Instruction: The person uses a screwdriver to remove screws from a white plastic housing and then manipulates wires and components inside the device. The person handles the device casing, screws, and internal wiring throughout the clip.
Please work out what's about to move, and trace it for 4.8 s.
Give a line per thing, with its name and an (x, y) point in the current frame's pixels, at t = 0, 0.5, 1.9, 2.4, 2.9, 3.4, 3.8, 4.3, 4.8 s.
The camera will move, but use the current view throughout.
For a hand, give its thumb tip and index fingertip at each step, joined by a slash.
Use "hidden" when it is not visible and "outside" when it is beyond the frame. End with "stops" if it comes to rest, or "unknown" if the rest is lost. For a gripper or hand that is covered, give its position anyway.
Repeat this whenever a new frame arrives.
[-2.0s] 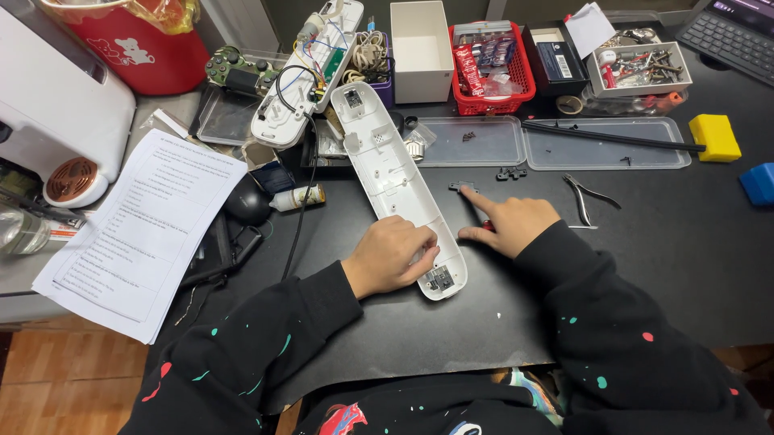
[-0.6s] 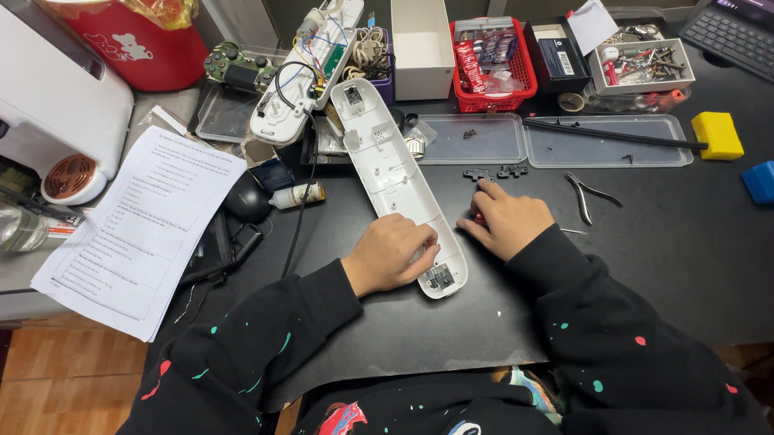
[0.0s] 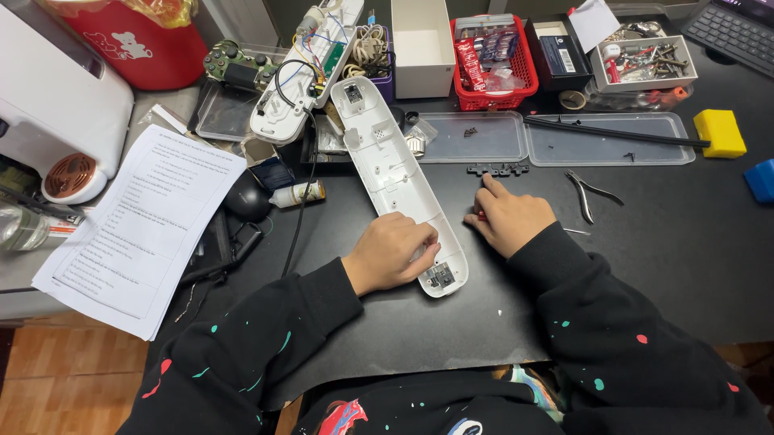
red-handled screwdriver: (483, 216) (465, 240) (469, 255) (467, 255) (469, 256) (468, 259) (472, 261) (477, 250) (509, 170)
right hand: (471, 219)/(485, 215) (448, 231)/(443, 227) (450, 239)/(456, 246) (444, 241)/(448, 246) (443, 241)/(443, 247) (440, 247)/(438, 243) (444, 243)/(441, 246) (449, 239)/(448, 240) (506, 161)/(507, 161)

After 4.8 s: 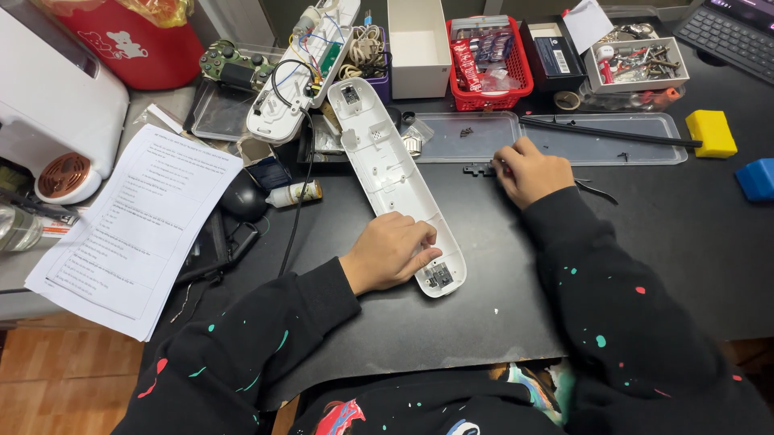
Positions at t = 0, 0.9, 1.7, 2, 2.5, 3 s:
red-handled screwdriver: (505, 170) (497, 177) (497, 181) (470, 223) (457, 238) (460, 240)
left hand: (438, 250)/(430, 241) (437, 249)/(430, 241) (438, 248)/(430, 241) (435, 246)/(431, 241) (435, 246)/(434, 238) (385, 152)/(372, 125)
right hand: (502, 162)/(503, 161) (492, 167)/(490, 164) (488, 171)/(485, 167) (443, 216)/(437, 203) (442, 235)/(429, 228) (453, 233)/(436, 231)

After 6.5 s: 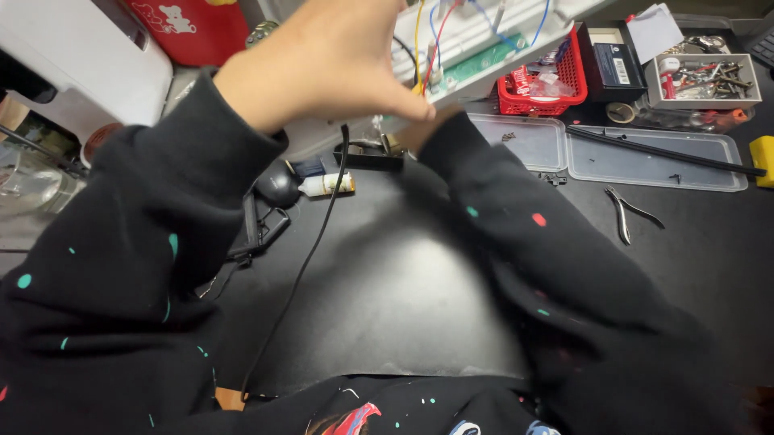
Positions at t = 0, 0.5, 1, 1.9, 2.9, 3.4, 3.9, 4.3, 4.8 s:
white device base with circuit board, motor and cord: hidden (457, 206) (435, 268) (430, 261) (429, 264) (433, 262) (441, 264) stops
red-handled screwdriver: hidden (562, 231) (488, 208) (492, 232) (493, 232) (496, 224) (478, 147) (630, 89) (576, 98)
right hand: (386, 122)/(384, 91) (487, 275)/(469, 272) (453, 206)/(450, 189) (454, 235)/(458, 235) (461, 236)/(466, 233) (468, 234)/(468, 233) (432, 156)/(435, 154) (583, 71)/(592, 94) (534, 94)/(555, 108)

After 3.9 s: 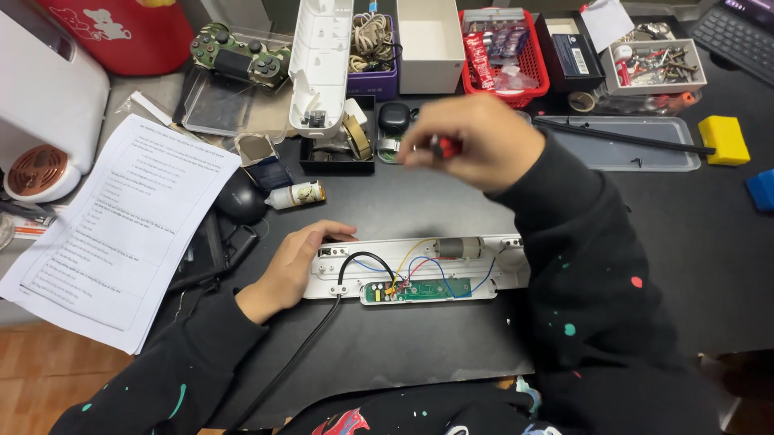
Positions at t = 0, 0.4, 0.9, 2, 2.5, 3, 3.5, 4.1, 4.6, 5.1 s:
red-handled screwdriver: (446, 147) (586, 77) (535, 89) (497, 120) (497, 122) (496, 124) (500, 121) (498, 124) (497, 125) (500, 99)
left hand: (315, 229)/(353, 231) (323, 242)/(350, 238) (350, 278)/(358, 259) (353, 278)/(359, 263) (354, 278)/(359, 264) (354, 277)/(360, 263) (354, 277)/(360, 263) (353, 277)/(358, 265) (354, 278)/(355, 268) (362, 288)/(341, 287)
right hand: (401, 161)/(403, 159) (541, 62)/(550, 84) (494, 88)/(516, 100) (476, 127)/(493, 136) (478, 127)/(489, 137) (482, 137)/(485, 137) (498, 132)/(485, 136) (489, 138)/(500, 142) (485, 144)/(492, 143) (463, 112)/(466, 86)

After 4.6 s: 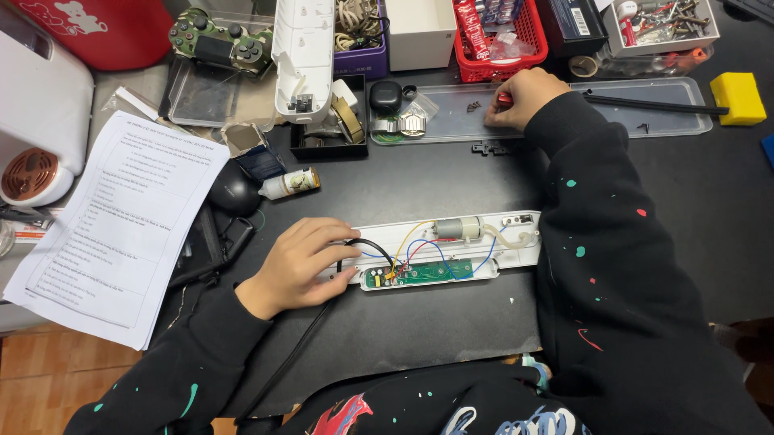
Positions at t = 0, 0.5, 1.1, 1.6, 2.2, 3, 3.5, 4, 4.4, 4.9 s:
white device base with circuit board, motor and cord: (422, 251) (423, 250) (454, 224) (446, 225) (434, 227) stops
red-handled screwdriver: (503, 100) (504, 71) (335, 249) (332, 255) (335, 270) (342, 265) (342, 271) (340, 263) (345, 259) (338, 270)
left hand: (354, 264)/(355, 254) (362, 274)/(341, 274) (345, 283)/(339, 278) (342, 277)/(332, 280) (337, 281)/(322, 281) (338, 276)/(319, 283) (338, 279)/(333, 282) stops
right hand: (490, 121)/(498, 120) (465, 87)/(468, 58) (328, 268)/(309, 248) (323, 272)/(308, 254) (327, 285)/(305, 261) (334, 280)/(324, 252) (331, 287)/(324, 261) (331, 277)/(322, 249) (341, 268)/(325, 241) (328, 282)/(319, 255)

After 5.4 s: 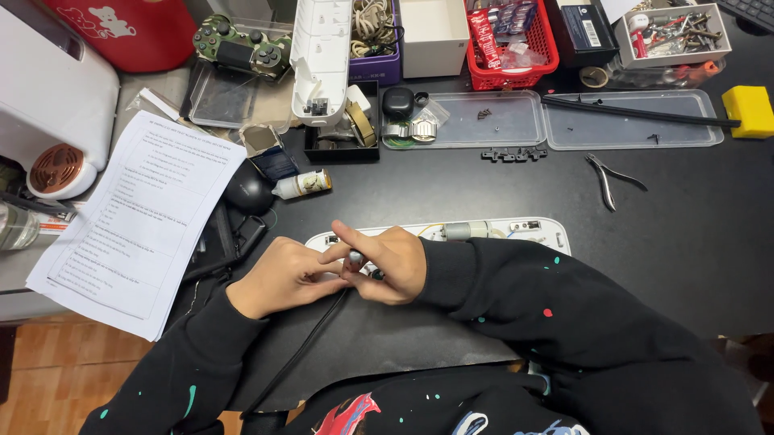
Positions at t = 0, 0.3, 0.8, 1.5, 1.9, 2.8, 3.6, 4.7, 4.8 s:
red-handled screwdriver: (354, 261) (357, 261) (347, 279) (348, 266) (347, 276) (345, 273) (353, 288) (345, 274) (342, 274)
left hand: (347, 278)/(344, 280) (347, 277)/(341, 278) (350, 279)/(322, 283) (347, 278)/(328, 281) (348, 276)/(319, 280) (351, 282)/(321, 285) (349, 283)/(321, 285) (349, 277)/(321, 285) (345, 279)/(327, 281)
right hand: (345, 270)/(334, 225) (347, 270)/(336, 230) (341, 283)/(333, 265) (339, 278)/(329, 250) (346, 280)/(331, 258) (344, 295)/(333, 280) (345, 289)/(329, 276) (358, 282)/(354, 279) (355, 290)/(351, 281)

